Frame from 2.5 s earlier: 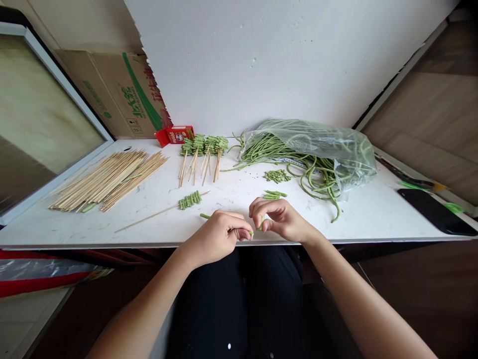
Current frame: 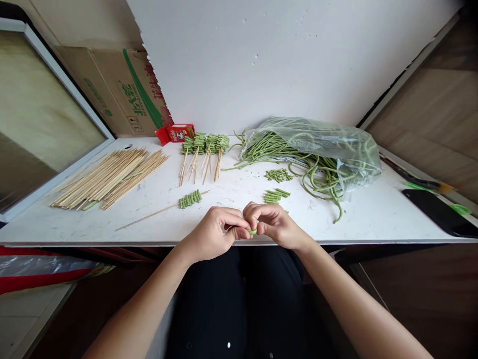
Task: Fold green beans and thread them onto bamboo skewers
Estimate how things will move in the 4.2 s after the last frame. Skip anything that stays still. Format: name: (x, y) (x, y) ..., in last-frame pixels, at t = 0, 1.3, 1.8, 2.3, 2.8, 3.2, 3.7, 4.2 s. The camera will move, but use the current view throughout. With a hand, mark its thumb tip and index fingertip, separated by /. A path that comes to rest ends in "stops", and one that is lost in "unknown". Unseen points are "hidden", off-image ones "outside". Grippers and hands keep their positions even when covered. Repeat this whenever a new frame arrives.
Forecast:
long green bean: (243, 228) (233, 211) (234, 212) (233, 208) (241, 207) (244, 210) (244, 220) (244, 216)
short green bean piece: hidden (262, 205) (285, 189) stops
left hand: (253, 230)/(253, 239) (244, 211)/(249, 215) (246, 210)/(248, 211) (241, 210)/(247, 201) (244, 213)/(246, 205) (247, 216)/(248, 212) (251, 225)/(245, 225) (248, 218)/(246, 224)
right hand: (252, 226)/(254, 230) (258, 207)/(255, 207) (285, 185)/(282, 186) (284, 180)/(280, 182) (253, 208)/(250, 204) (249, 213)/(247, 211) (248, 221)/(247, 221) (248, 214)/(246, 218)

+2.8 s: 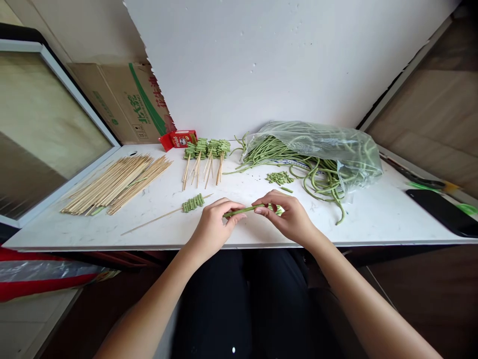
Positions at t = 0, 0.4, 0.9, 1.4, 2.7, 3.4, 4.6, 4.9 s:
long green bean: (242, 210) (246, 213) (245, 222) (245, 219) (227, 214) (227, 213) (244, 215) (247, 223)
short green bean piece: hidden hidden hidden hidden (299, 184) (287, 193) hidden hidden
left hand: (246, 216)/(247, 208) (248, 219)/(250, 215) (252, 227)/(247, 228) (250, 221)/(248, 227) (241, 209)/(241, 220) (242, 210)/(246, 216) (250, 219)/(250, 216) (245, 223)/(251, 229)
right hand: (254, 211)/(251, 207) (250, 215)/(248, 214) (249, 224)/(248, 224) (249, 217)/(247, 220) (294, 184)/(293, 182) (285, 190)/(282, 189) (253, 213)/(250, 217) (249, 220)/(250, 225)

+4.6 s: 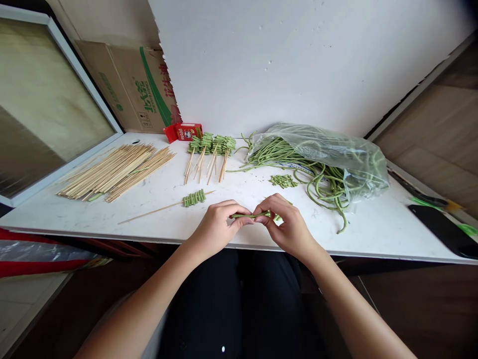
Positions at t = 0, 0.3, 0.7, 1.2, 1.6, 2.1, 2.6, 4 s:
long green bean: (248, 215) (250, 224) (249, 222) (249, 213) (252, 219) (243, 227) (233, 212) (249, 213)
short green bean piece: hidden hidden hidden hidden hidden (261, 225) (299, 197) (292, 201)
left hand: (253, 220)/(254, 217) (248, 224)/(254, 230) (252, 223)/(253, 227) (251, 215)/(254, 215) (251, 218)/(255, 225) (251, 226)/(249, 233) (242, 215)/(244, 211) (249, 214)/(250, 212)
right hand: (257, 214)/(254, 218) (253, 221)/(253, 227) (255, 219)/(254, 224) (254, 217)/(250, 214) (255, 220)/(252, 222) (259, 228)/(257, 229) (293, 196)/(291, 194) (254, 214)/(252, 212)

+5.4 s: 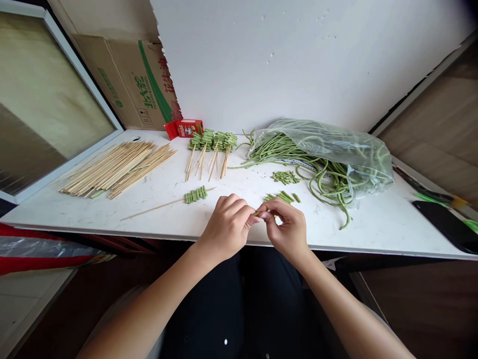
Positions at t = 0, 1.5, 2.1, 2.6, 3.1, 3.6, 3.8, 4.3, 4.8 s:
long green bean: (257, 213) (253, 210) (254, 215) (253, 218) (233, 201) (236, 203) (239, 207) (246, 212) (263, 200)
left hand: (255, 214)/(253, 222) (254, 210)/(256, 208) (244, 210)/(254, 220) (246, 213)/(253, 221) (239, 202)/(245, 196) (241, 205)/(243, 203) (246, 210)/(245, 202) (246, 215)/(248, 203) (162, 205)/(163, 206)
right hand: (262, 209)/(259, 216) (257, 213)/(255, 209) (258, 213)/(259, 218) (256, 213)/(257, 220) (284, 191)/(287, 190) (296, 167)/(299, 172) (287, 174)/(285, 181) (249, 215)/(247, 211) (266, 201)/(262, 203)

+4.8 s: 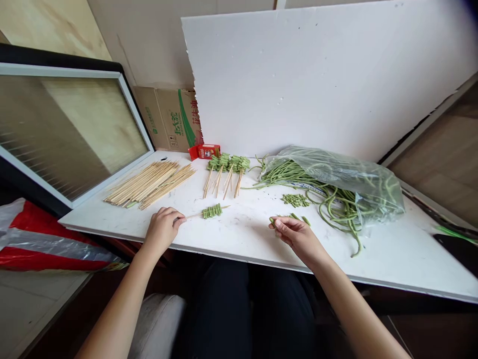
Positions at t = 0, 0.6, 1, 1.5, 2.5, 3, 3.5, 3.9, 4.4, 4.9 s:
long green bean: (273, 221) (294, 212) (295, 212) (291, 214) stops
bamboo skewer with green bean pieces: (196, 215) (234, 211) (246, 221) stops
left hand: (183, 219)/(183, 220) (217, 213)/(218, 216) (231, 221)/(230, 224) (232, 223)/(232, 225) (232, 223)/(232, 226) (232, 224)/(231, 226) stops
right hand: (275, 223)/(271, 224) (299, 212)/(293, 210) (298, 211)/(294, 215) (294, 213)/(290, 215) (294, 212)/(290, 216) (297, 212)/(292, 218) (296, 213)/(291, 217) (295, 215)/(291, 218) (292, 215)/(289, 218) (288, 216)/(287, 218)

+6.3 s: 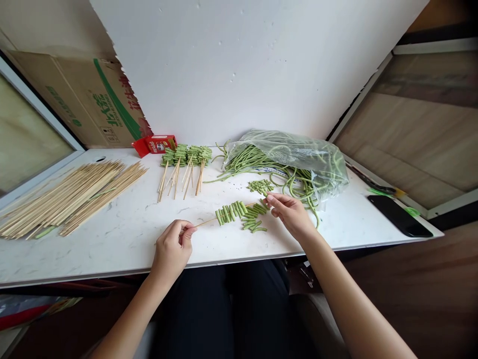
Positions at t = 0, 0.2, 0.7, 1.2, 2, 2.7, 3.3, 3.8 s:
short green bean piece: (266, 197) (258, 202) (255, 204) (255, 203) (253, 207) stops
right hand: (267, 198)/(263, 197) (262, 202)/(258, 206) (260, 203)/(255, 208) (259, 204)/(255, 207) (256, 206)/(253, 212) (255, 205)/(254, 209) (253, 206)/(251, 209) (252, 207)/(250, 209)

